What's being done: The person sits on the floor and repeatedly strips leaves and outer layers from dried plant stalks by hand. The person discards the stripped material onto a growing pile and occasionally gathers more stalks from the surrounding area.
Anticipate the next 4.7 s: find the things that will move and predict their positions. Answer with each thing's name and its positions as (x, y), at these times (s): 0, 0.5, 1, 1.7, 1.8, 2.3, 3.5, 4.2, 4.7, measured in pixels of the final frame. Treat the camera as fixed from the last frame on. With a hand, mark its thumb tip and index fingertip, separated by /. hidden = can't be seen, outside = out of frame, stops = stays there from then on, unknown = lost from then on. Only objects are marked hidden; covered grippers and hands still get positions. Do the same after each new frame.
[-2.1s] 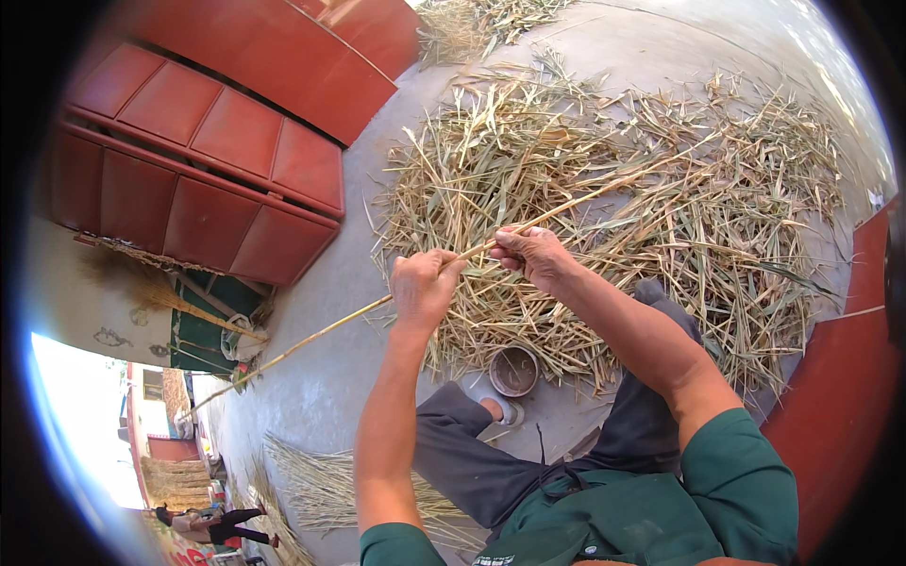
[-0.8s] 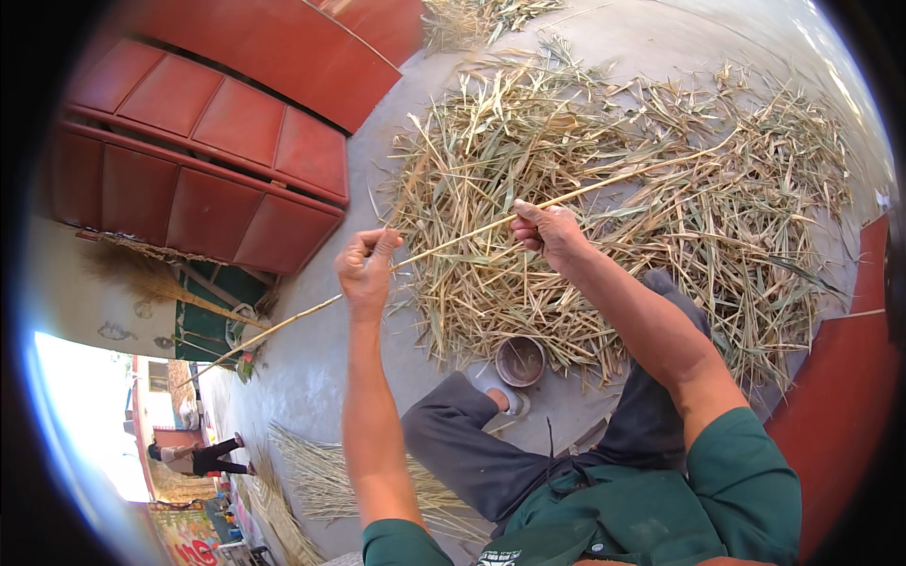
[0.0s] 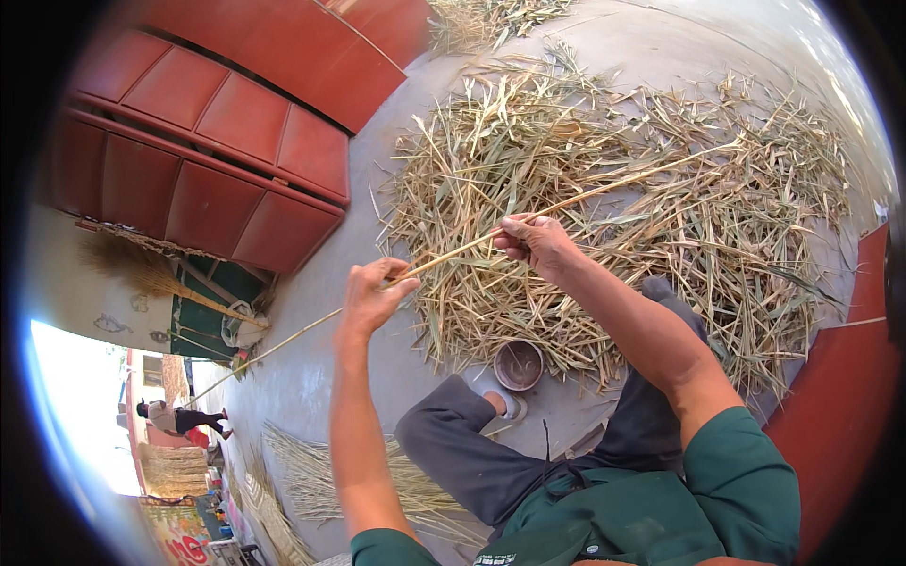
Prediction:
long dried reed stalk: (460, 249) (473, 251) (476, 254) (485, 266) (479, 269) (479, 254) (481, 244) (481, 248) (485, 250)
left hand: (410, 277)/(404, 271) (405, 247)/(401, 243) (451, 278)/(443, 277) (467, 292)/(469, 292) (452, 284)/(453, 285) (456, 274)/(446, 266) (473, 263)/(466, 256) (461, 270)/(456, 267) (478, 267)/(476, 267)
right hand: (505, 219)/(501, 225) (508, 221)/(504, 226) (499, 227)/(498, 232) (491, 251)/(489, 250) (495, 249)/(491, 248) (518, 210)/(514, 208) (498, 226)/(500, 228) (507, 219)/(509, 220) (496, 225)/(497, 227)

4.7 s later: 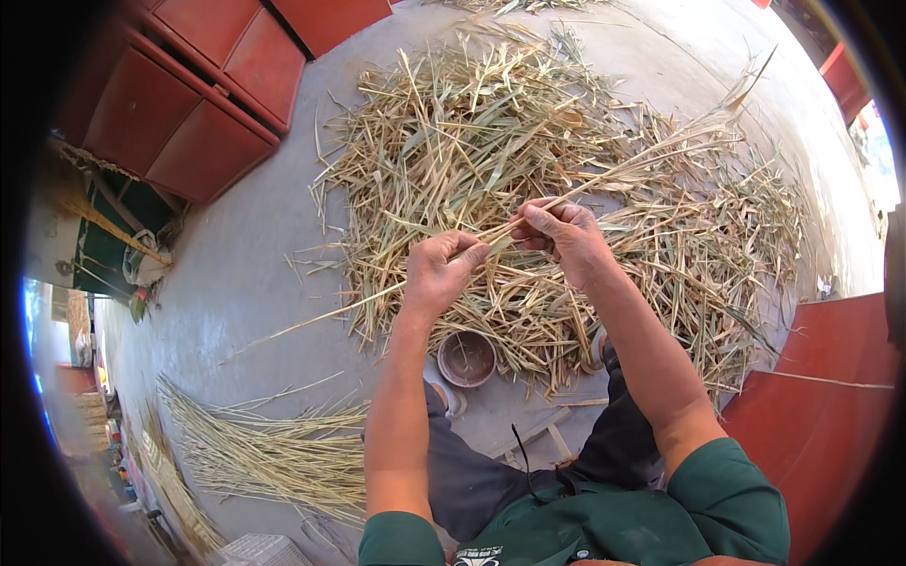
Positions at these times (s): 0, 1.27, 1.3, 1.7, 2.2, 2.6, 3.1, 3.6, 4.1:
left hand: (487, 252)/(480, 250) (449, 220)/(435, 213) (470, 225)/(455, 215) (500, 247)/(491, 245) (452, 260)/(442, 258) (458, 263)/(446, 261) (445, 267)/(434, 265) (431, 274)/(422, 272) (437, 274)/(427, 272)
right hand: (531, 207)/(525, 208) (545, 200)/(539, 202) (542, 202)/(536, 203) (534, 202)/(533, 216) (623, 158)/(617, 170) (560, 191)/(555, 195) (574, 185)/(564, 175) (638, 155)/(633, 152) (611, 165)/(611, 174)

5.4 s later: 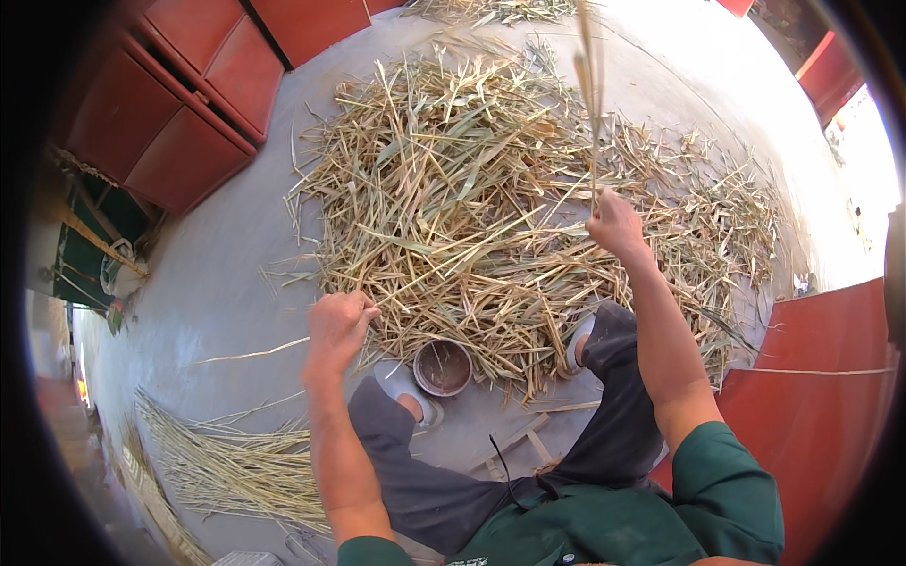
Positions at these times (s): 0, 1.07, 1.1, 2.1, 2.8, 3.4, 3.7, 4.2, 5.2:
long dried reed stalk: (446, 263) (266, 515) (274, 520) hidden hidden hidden hidden hidden hidden
long dried reed stalk: hidden hidden hidden hidden (540, 255) (547, 209) (567, 153) (529, 213) (486, 223)
left hand: (370, 313)/(362, 313) (274, 509)/(266, 501) (282, 513)/(273, 505) (443, 357)/(437, 339) (448, 370)/(440, 351) (444, 376)/(437, 353) (441, 352)/(435, 329) (449, 254)/(442, 237) (460, 247)/(447, 243)
right hand: (592, 207)/(601, 186) (536, 248)/(540, 222) (534, 252)/(537, 227) (541, 277)/(544, 284) (532, 245)/(532, 248) (548, 202)/(544, 194) (565, 146)/(559, 145) (480, 224)/(480, 221) (518, 194)/(510, 202)

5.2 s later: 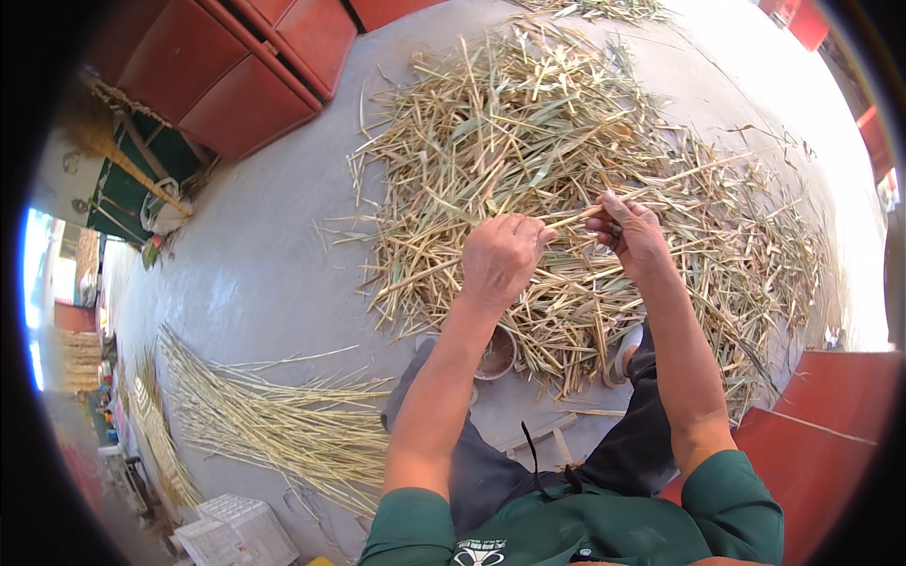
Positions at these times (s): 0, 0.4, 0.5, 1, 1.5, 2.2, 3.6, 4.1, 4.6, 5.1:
long dried reed stalk: (578, 216) (595, 207) (588, 202) (547, 226) (527, 227) (580, 209) (540, 227) (538, 238) (528, 226) (512, 239)
left hand: (551, 236)/(538, 229) (519, 240)/(508, 240) (497, 243)/(485, 242) (517, 247)/(507, 244) (505, 246)/(495, 242) (466, 252)/(455, 249) (479, 256)/(469, 252) (472, 265)/(462, 266) (457, 259)/(447, 258) (512, 251)/(501, 248)
right hand: (611, 194)/(601, 200) (608, 194)/(594, 188) (650, 175)/(639, 172) (627, 183)/(616, 183) (645, 179)/(631, 173) (651, 180)/(645, 188) (638, 185)/(633, 194) (685, 173)/(675, 177) (655, 176)/(651, 186) (656, 177)/(647, 186)

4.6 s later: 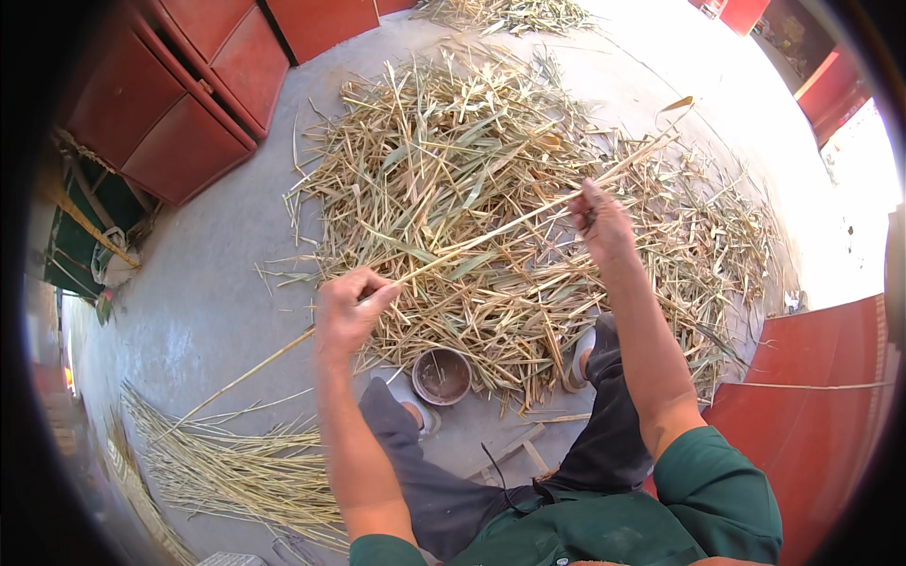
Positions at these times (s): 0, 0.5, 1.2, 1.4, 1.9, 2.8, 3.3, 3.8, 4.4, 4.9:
long dried reed stalk: (460, 250) (445, 265) (472, 261) (472, 263) (476, 251) (499, 234) (496, 232) (496, 233) (509, 231) (507, 229)
left hand: (394, 291)/(384, 292) (446, 277)/(436, 276) (465, 277)/(450, 278) (463, 278)/(450, 280) (455, 269)/(446, 268) (451, 258)/(445, 258) (443, 247)/(424, 237) (454, 260)/(444, 257) (472, 262)/(463, 257) (456, 259)/(448, 257)
right hand: (584, 183)/(581, 193) (586, 184)/(577, 193) (537, 206)/(532, 213) (534, 209)/(534, 218) (526, 216)/(522, 224) (539, 207)/(528, 214) (540, 209)/(532, 218) (559, 199)/(548, 200) (564, 196)/(560, 205) (562, 196)/(554, 194)

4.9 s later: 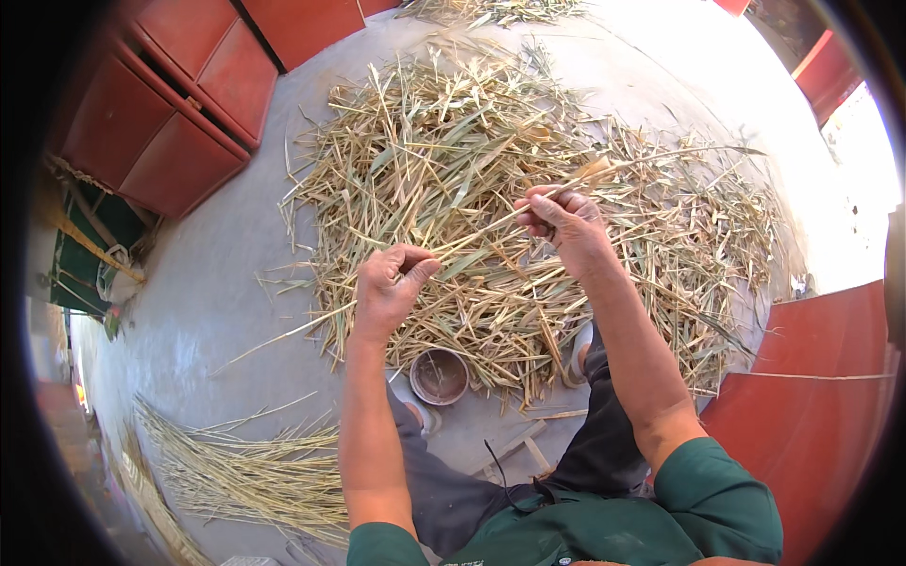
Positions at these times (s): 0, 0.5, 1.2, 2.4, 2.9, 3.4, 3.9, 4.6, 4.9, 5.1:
long dried reed stalk: (484, 231) (484, 233) (478, 247) (472, 236) (467, 246) (460, 241) (459, 251) (304, 385) (266, 477) hidden
left hand: (434, 264)/(426, 262) (430, 273)/(425, 270) (437, 275)/(431, 274) (429, 274)/(422, 269) (427, 278)/(420, 275) (404, 287)/(396, 284) (411, 289)/(402, 287) (352, 363)/(341, 360) (293, 466)/(291, 464) (307, 526)/(304, 517)
right hand: (540, 193)/(533, 191) (527, 210)/(517, 202) (509, 211)/(502, 212) (541, 190)/(536, 203) (516, 203)/(511, 212) (591, 163)/(586, 172) (520, 215)/(524, 208) (616, 183)/(607, 182) (552, 232)/(549, 231) (538, 280)/(540, 274)

